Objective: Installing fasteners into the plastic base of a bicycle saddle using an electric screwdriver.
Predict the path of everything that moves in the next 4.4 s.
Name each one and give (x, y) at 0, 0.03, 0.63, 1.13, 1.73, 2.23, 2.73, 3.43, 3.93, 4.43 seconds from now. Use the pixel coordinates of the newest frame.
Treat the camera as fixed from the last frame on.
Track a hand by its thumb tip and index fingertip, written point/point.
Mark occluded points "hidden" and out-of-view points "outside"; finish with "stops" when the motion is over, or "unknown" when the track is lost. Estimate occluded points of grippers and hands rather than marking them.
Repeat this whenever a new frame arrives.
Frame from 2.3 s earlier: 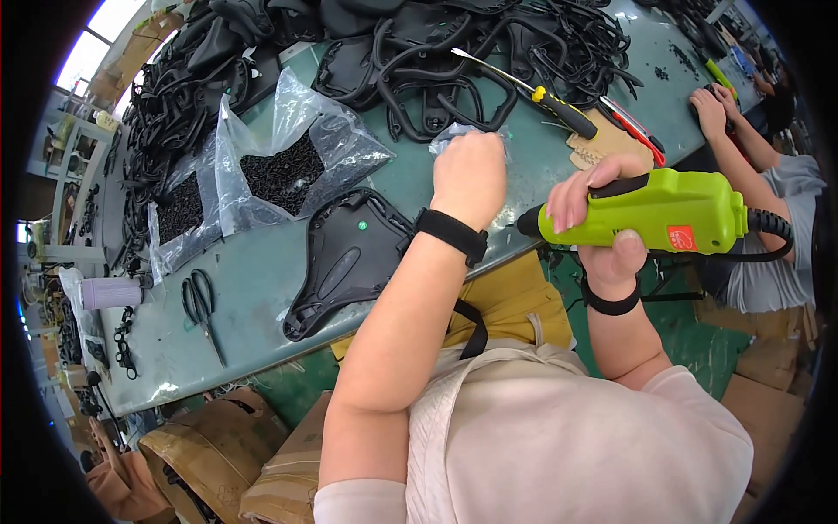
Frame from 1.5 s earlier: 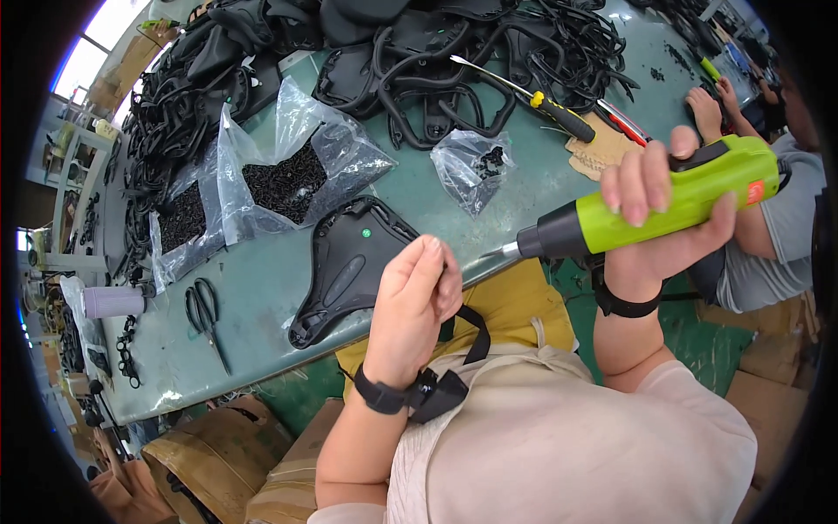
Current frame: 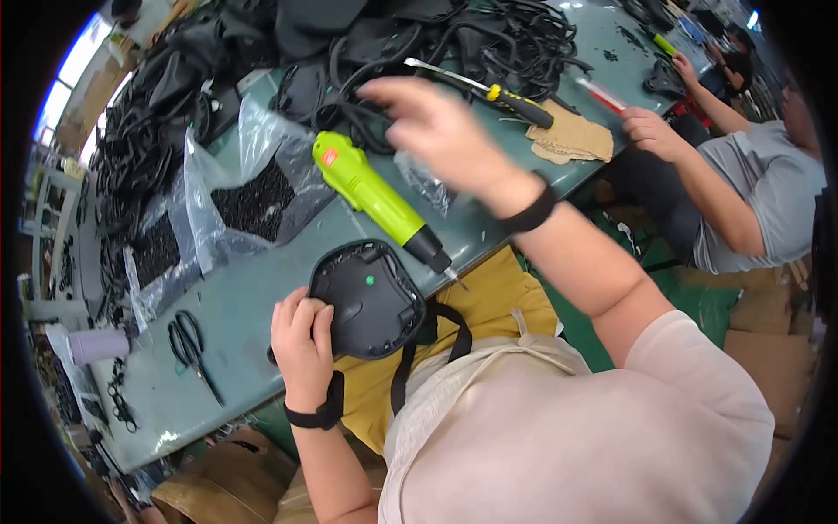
black bicycle saddle: (356, 304) (356, 306) (359, 331) (363, 331) stops
yellow and black handled pry tool: (499, 96) (499, 96) (534, 76) (528, 226) (515, 218) (514, 225) (514, 221) (507, 215) (506, 270) (522, 255)
left hand: (325, 312)/(320, 312) (326, 312)/(321, 312) (335, 321)/(328, 323) (353, 310)/(347, 316) (356, 310)/(347, 315) (358, 311)/(349, 314) (357, 311)/(347, 314) (360, 309)/(348, 312) (355, 304)/(343, 308) (355, 302)/(344, 306)
right hand: (398, 128)/(370, 89) (425, 110)/(401, 73) (527, 100)/(522, 80) (546, 235)/(523, 211) (533, 232)/(514, 210) (527, 238)/(513, 213) (527, 239)/(516, 207) (520, 227)/(515, 190) (509, 281)/(500, 265) (530, 272)/(527, 244)

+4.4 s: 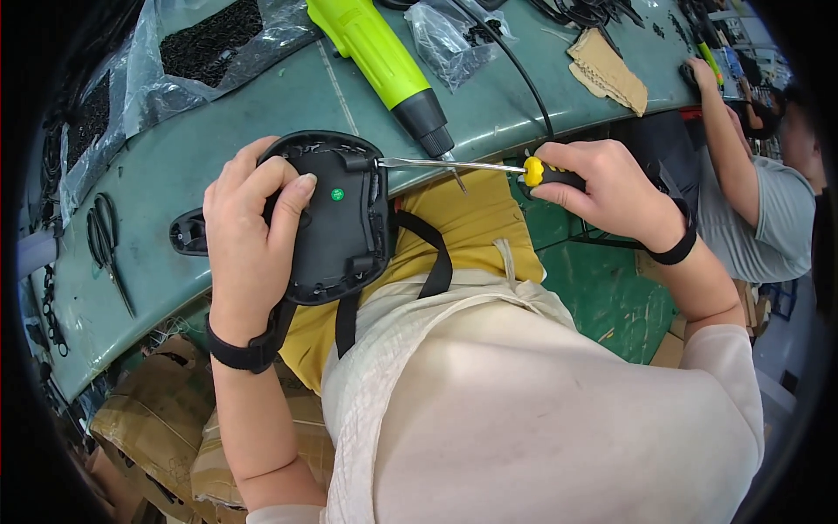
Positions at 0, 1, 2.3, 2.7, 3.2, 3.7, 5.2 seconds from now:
black bicycle saddle: (314, 220) (315, 208) (316, 205) (315, 207) (315, 207) (317, 210) (317, 182)
yellow and black handled pry tool: (534, 172) (534, 248) (561, 208) (554, 187) (543, 175) (518, 150) (568, 209)
left hand: (305, 184)/(289, 189) (316, 169)/(301, 170) (314, 162)/(298, 166) (315, 161)/(297, 164) (315, 161)/(297, 164) (321, 161)/(301, 165) (311, 137)/(293, 146)
right hand: (540, 194)/(543, 160) (518, 254)/(515, 245) (584, 228)/(558, 188) (590, 198)/(551, 159) (580, 181)/(539, 142) (553, 158)/(520, 125) (566, 222)/(573, 222)

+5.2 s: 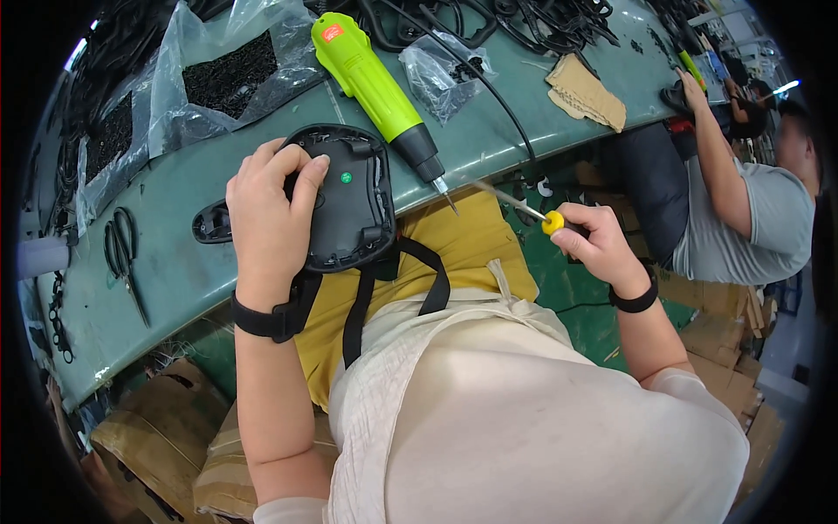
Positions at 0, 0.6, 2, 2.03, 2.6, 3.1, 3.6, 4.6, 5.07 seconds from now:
green electric screwdriver: (377, 94) (377, 94) (377, 94) (377, 79) outside (705, 3) (670, 44) (610, 96) (558, 22)
black bicycle saddle: (327, 203) (327, 204) (335, 183) (334, 184) (308, 176) stops
yellow and black handled pry tool: (553, 223) (514, 221) (523, 55) stops
left hand: (321, 165)/(304, 173) (321, 167)/(305, 173) (319, 183)/(316, 184) (321, 182)/(318, 182) (263, 178)/(284, 195) (300, 161)/(336, 189) (293, 168)/(331, 196) (271, 179)/(307, 193) (268, 155)/(255, 123)
right hand: (550, 235)/(558, 235) (513, 244)/(526, 240) (404, 86)/(398, 65) (393, 82)/(388, 59) (476, 3)/outside unknown

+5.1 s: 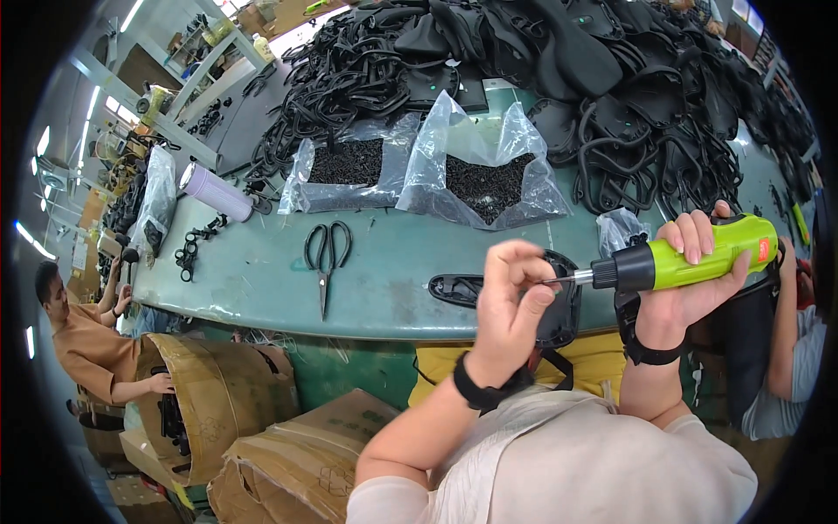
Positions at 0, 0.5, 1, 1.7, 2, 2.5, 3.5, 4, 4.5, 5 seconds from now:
green electric screwdriver: (689, 257) (706, 268) (719, 280) (745, 325) (745, 335) (739, 334) (741, 326) (710, 292) (674, 274) (660, 283)
black bicycle saddle: (547, 299) (547, 299) (547, 299) (547, 299) (547, 299) (548, 301) (540, 304) (540, 312) (539, 316) (542, 320)
curved black plastic saddle guard: hidden hidden hidden (512, 108) (574, 351) (586, 299) (589, 312) (576, 310) stops
curved black plastic saddle guard: hidden hidden hidden (455, 230) (463, 200) stops
left hand: (548, 281)/(536, 255) (340, 153)/(328, 140) (346, 55)/(366, 48) (510, 190)/(513, 189) (539, 362)/(543, 358) (554, 273)/(567, 262) (582, 258)/(587, 255) (580, 271)/(584, 266) stops
right hand: (752, 258)/(727, 206) (749, 254)/(730, 227) (759, 276)/(744, 250) (782, 334)/(775, 299) (782, 346)/(774, 312) (777, 339)/(767, 305) (787, 331)/(775, 292) (777, 304)/(744, 241) (750, 282)/(708, 230) (728, 291)/(690, 259)

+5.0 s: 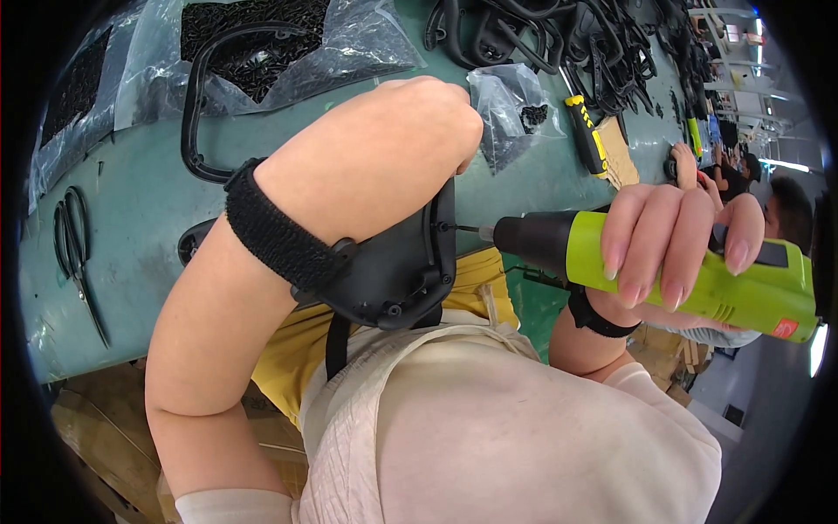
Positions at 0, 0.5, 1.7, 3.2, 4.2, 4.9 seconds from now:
green electric screwdriver: (659, 262) (644, 248) (610, 307) (730, 206) (723, 257) (676, 371)
black bicycle saddle: (385, 265) (381, 266) (366, 288) (395, 224) stops
curved black plastic saddle guard: (445, 229) (440, 230) (428, 264) (477, 196) stops
left hand: (446, 162)/(441, 157) (438, 160)/(435, 157) (436, 163)/(420, 158) (491, 162)/(497, 118) (462, 213)/(485, 217) (438, 184)/(471, 183)
right hand: (762, 327)/(738, 257) (745, 314)/(720, 254) (639, 457)/(617, 342) (775, 261)/(773, 182) (784, 317)/(795, 240) (671, 463)/(732, 411)

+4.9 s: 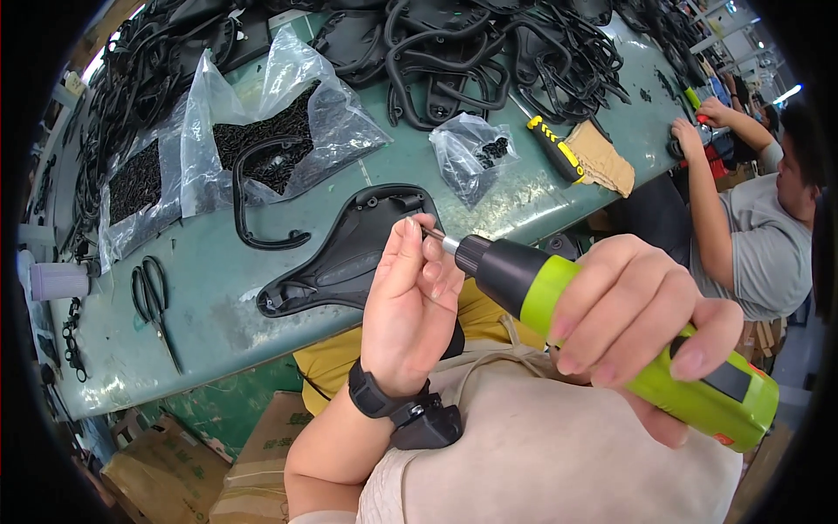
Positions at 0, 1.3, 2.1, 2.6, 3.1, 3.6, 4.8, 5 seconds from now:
green electric screwdriver: (615, 334) (535, 132) (655, 148) (651, 188) (637, 222) (665, 224) (584, 304) (609, 253)
black bicycle saddle: (354, 255) (354, 255) (354, 255) (354, 255) (354, 255) (389, 255) (365, 246) (372, 247)
curved black plastic saddle guard: (429, 210) (429, 210) (429, 210) (429, 210) (429, 210) (445, 235) (444, 233) (451, 230)
left hand: (404, 224)/(429, 219) (373, 214)/(389, 208) (367, 200)/(381, 213) (401, 245)/(414, 254) (403, 249)/(407, 254) (417, 271)/(412, 232) (421, 274)/(427, 249) (428, 270)/(442, 245)
right hand: (655, 449)/(694, 366) (600, 247)/(463, 113) (759, 248)/(641, 81) (779, 234)/(725, 115) (757, 272)/(725, 167) (753, 282)/(654, 159) (591, 402)/(489, 299) (620, 361)/(522, 232)

